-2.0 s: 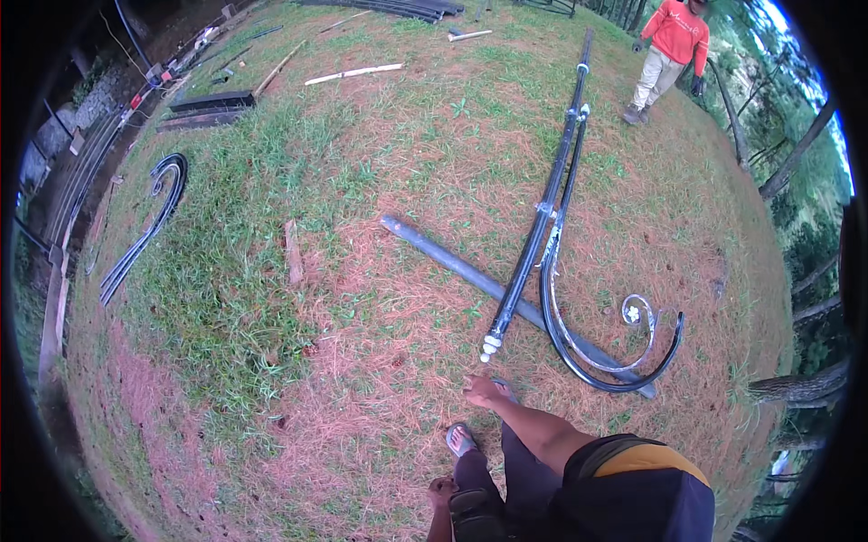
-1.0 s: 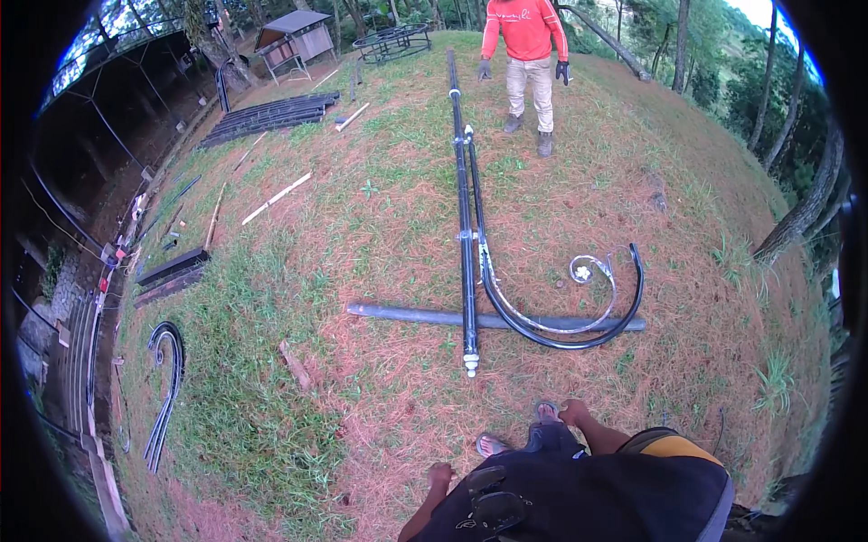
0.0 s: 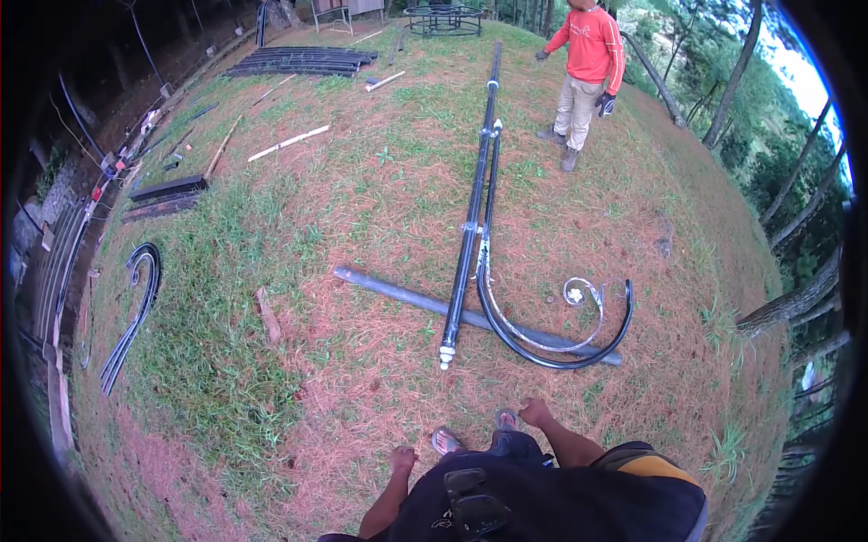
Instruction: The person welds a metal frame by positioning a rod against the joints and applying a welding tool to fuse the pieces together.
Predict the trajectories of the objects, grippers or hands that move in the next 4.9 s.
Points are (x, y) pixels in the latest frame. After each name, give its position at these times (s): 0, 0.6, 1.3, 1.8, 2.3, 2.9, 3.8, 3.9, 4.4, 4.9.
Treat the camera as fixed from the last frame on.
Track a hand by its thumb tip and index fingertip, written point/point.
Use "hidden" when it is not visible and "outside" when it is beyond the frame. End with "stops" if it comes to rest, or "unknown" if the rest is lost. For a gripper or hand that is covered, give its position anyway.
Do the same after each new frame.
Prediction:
left hand: (416, 449)/(419, 449) (408, 454)/(411, 456) (375, 423)/(374, 425) (308, 322)/(311, 324) (291, 310)/(294, 313) (271, 320)/(272, 323) (277, 246)/(280, 248) (285, 241)/(288, 242) (283, 229)/(285, 231) (281, 217)/(283, 220)
right hand: (525, 415)/(527, 405) (503, 406)/(502, 393) (420, 344)/(427, 339) (391, 297)/(399, 293) (372, 323)/(382, 320) (346, 284)/(356, 279) (338, 261)/(347, 260) (338, 259)/(348, 257) (345, 247)/(355, 247) (328, 238)/(338, 239)

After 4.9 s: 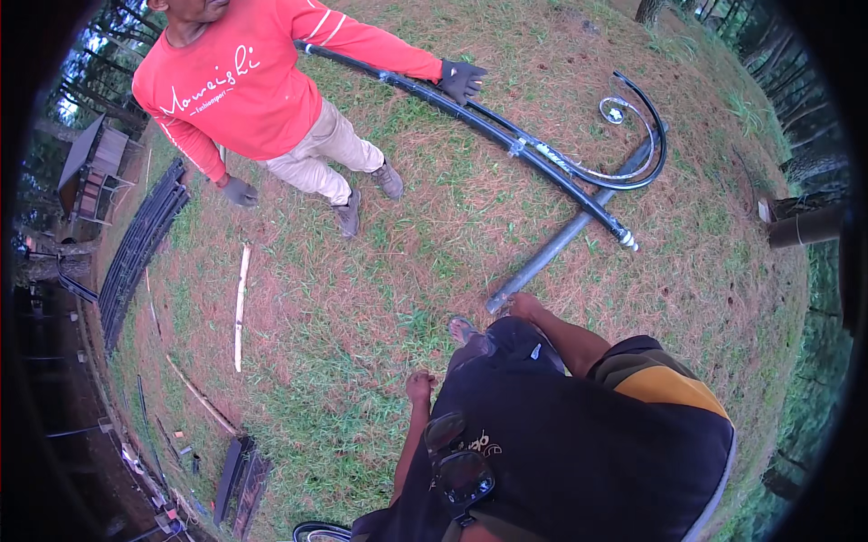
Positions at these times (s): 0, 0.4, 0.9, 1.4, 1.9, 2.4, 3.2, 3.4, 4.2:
left hand: (424, 372)/(426, 371) (416, 375)/(419, 374) (412, 375)/(415, 375) (407, 377)/(409, 375) (408, 369)/(411, 368) (418, 379)/(419, 378) (417, 369)/(417, 370) (387, 341)/(391, 341) (302, 270)/(305, 270)
right hand: (509, 309)/(506, 297) (510, 321)/(513, 312) (499, 317)/(499, 307) (490, 322)/(498, 312) (492, 319)/(499, 307) (478, 307)/(481, 291) (439, 281)/(445, 275) (418, 266)/(420, 257) (401, 249)/(404, 245)

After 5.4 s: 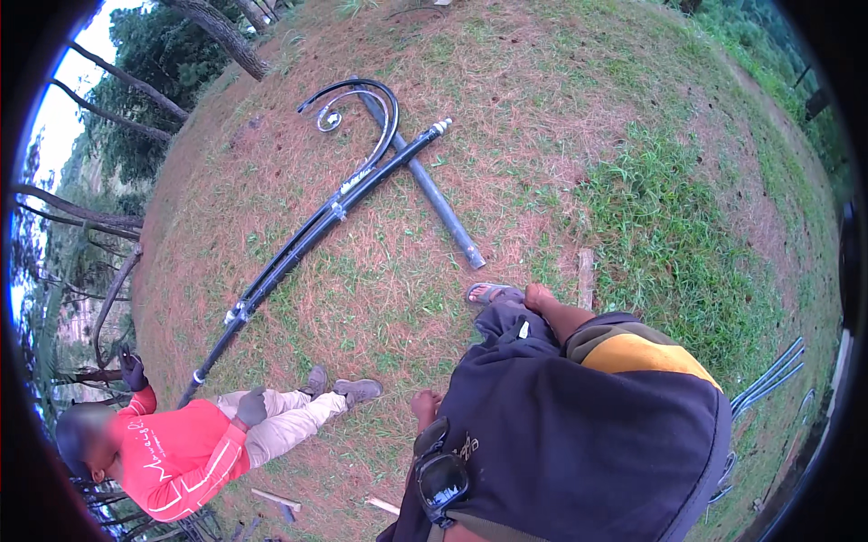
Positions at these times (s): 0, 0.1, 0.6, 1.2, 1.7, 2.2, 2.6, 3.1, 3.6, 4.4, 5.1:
left hand: (427, 384)/(430, 383) (426, 374)/(429, 373) (421, 336)/(422, 335) (429, 354)/(431, 354) (434, 353)/(436, 353) (441, 350)/(443, 351) (453, 346)/(456, 350) (444, 348)/(447, 349) (446, 346)/(449, 347) (453, 346)/(455, 348) (414, 318)/(416, 318)
right hand: (524, 300)/(525, 295) (514, 293)/(516, 284) (501, 279)/(501, 266) (487, 275)/(495, 267) (496, 275)/(494, 264) (491, 271)/(491, 262) (493, 266)/(492, 256) (486, 267)/(487, 256) (485, 264)/(486, 255) (479, 256)/(475, 249) (475, 245)/(467, 242)

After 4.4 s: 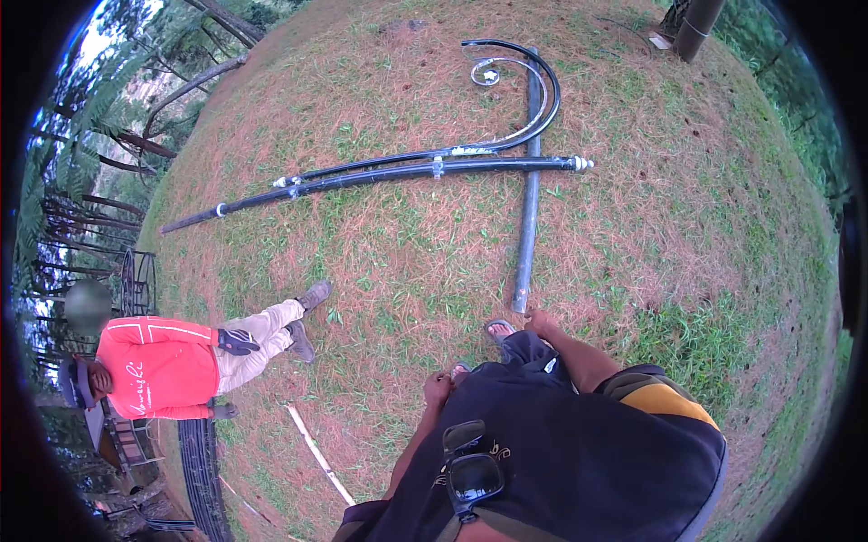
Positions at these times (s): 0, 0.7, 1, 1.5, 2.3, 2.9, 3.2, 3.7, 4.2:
left hand: (446, 375)/(446, 375) (434, 339)/(436, 338) (422, 328)/(425, 329) (366, 267)/(371, 268) (342, 287)/(345, 291) (294, 276)/(296, 276) (307, 334)/(310, 332) (322, 368)/(326, 371) (287, 397)/(295, 398)
right hand: (524, 329)/(526, 316) (529, 317)/(525, 305) (520, 314)/(523, 304) (453, 224)/(454, 217) (383, 183)/(388, 181) (304, 192)/(305, 192) (293, 230)/(295, 230) (266, 308)/(267, 309) (253, 369)/(256, 369)

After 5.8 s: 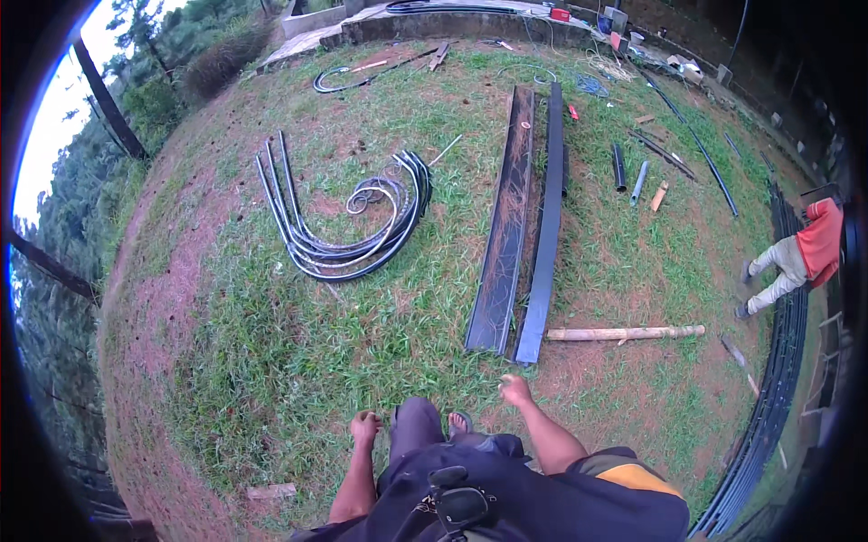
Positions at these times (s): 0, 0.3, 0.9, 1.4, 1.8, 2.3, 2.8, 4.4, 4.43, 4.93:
left hand: (385, 417)/(388, 414) (358, 366)/(356, 367) (400, 163)/(400, 167) (439, 131)/(439, 135) (449, 114)/(447, 119) (463, 66)/(462, 70) (469, 37)/(467, 41) (468, 17)/(468, 19) (469, 17)/(469, 19) (456, 13)/(456, 15)
right hand: (511, 394)/(513, 384) (467, 297)/(471, 290) (486, 247)/(489, 248) (527, 132)/(530, 133) (514, 125)/(515, 129) (514, 84)/(514, 85) (518, 49)/(518, 50) (503, 14)/(503, 15) (503, 14)/(502, 15) (494, 8)/(493, 9)

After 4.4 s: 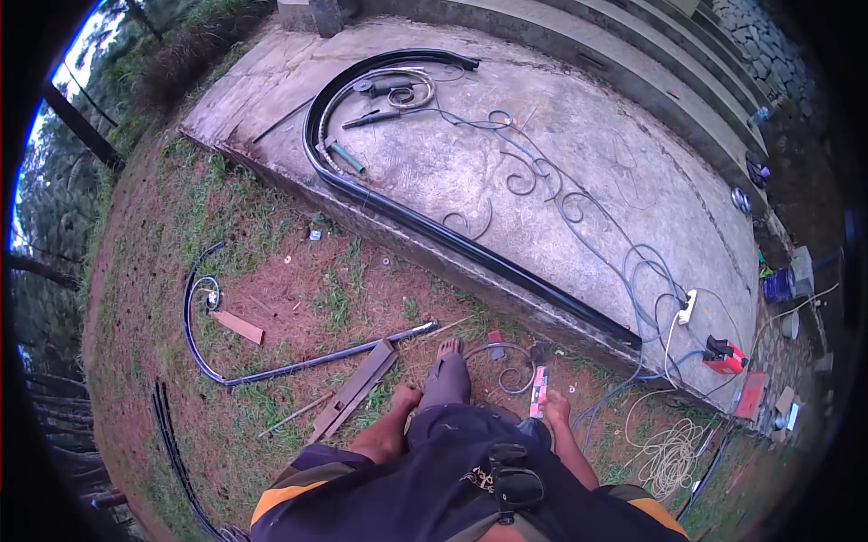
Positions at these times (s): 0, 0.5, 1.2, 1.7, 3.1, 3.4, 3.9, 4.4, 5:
left hand: (409, 396)/(409, 398) (396, 323)/(397, 324) (396, 336)/(394, 340) (476, 139)/(472, 147) (302, 89)/(300, 96) (435, 176)/(440, 183) (429, 96)/(440, 110) (408, 45)/(421, 69) (447, 30)/(463, 53)
right hand: (535, 402)/(537, 392) (532, 362)/(533, 349) (523, 240)/(537, 200) (542, 170)/(543, 148) (379, 22)/(372, 28) (365, 34)/(360, 43) (391, 37)/(396, 44) (400, 47)/(400, 52) outside

